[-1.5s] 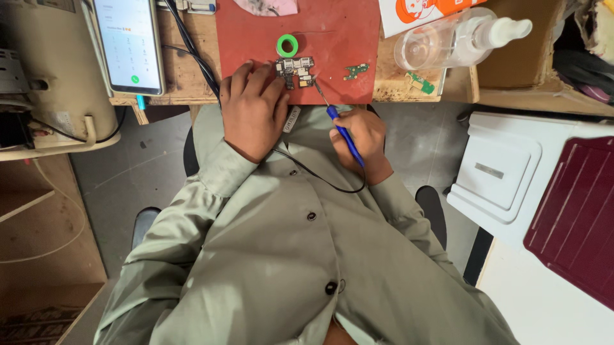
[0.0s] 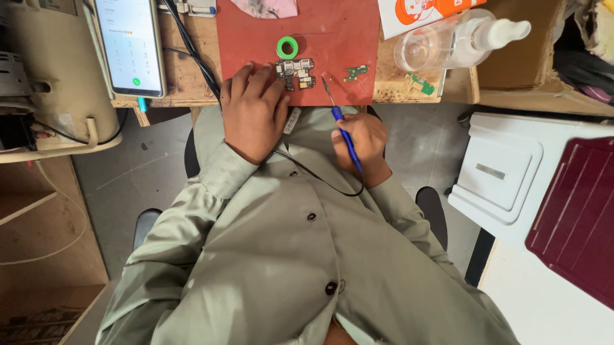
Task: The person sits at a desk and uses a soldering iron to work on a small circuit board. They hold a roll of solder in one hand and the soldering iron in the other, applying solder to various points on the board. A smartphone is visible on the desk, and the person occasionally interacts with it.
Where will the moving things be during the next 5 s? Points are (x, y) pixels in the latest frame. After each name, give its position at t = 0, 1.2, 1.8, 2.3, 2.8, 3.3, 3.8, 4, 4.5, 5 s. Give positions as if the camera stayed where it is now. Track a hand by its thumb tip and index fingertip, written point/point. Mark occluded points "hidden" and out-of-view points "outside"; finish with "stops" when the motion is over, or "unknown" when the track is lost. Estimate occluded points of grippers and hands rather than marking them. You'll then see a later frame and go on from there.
blue soldering iron: (342, 127) (343, 123) (351, 120) (352, 120) (355, 115) (350, 123) (342, 126) stops
green solder spool: (287, 47) (287, 47) (287, 47) (288, 49) (277, 58) (267, 89) (275, 92) stops
left hand: (284, 99)/(280, 81) (285, 99)/(280, 80) (285, 97)/(279, 81) (290, 71)/(279, 30) (283, 69)/(271, 51) (266, 101)/(260, 81) (273, 102)/(266, 87) stops
right hand: (335, 131)/(341, 124) (337, 125)/(345, 119) (346, 123)/(352, 117) (346, 122)/(352, 116) (349, 120)/(356, 114) (346, 126)/(350, 121) (337, 129)/(343, 124) stops

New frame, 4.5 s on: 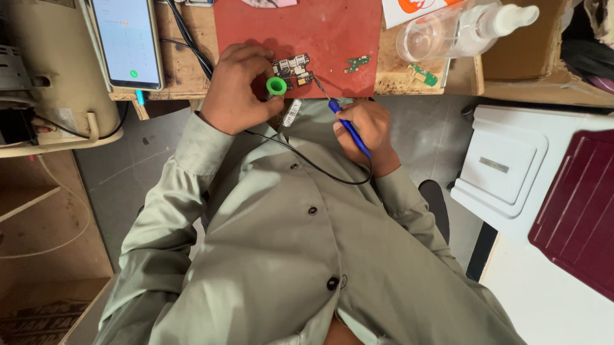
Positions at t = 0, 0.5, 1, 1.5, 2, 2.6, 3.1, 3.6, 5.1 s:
green solder spool: (276, 86) (276, 88) (276, 87) (274, 86) (272, 77) (268, 66) (274, 55) (274, 45) (272, 46)
left hand: (275, 98)/(268, 80) (274, 99)/(267, 82) (275, 98)/(267, 82) (274, 96)/(266, 81) (272, 90)/(261, 74) (269, 78)/(259, 58) (272, 70)/(267, 44) (270, 60)/(270, 34) (277, 95)/(264, 71)

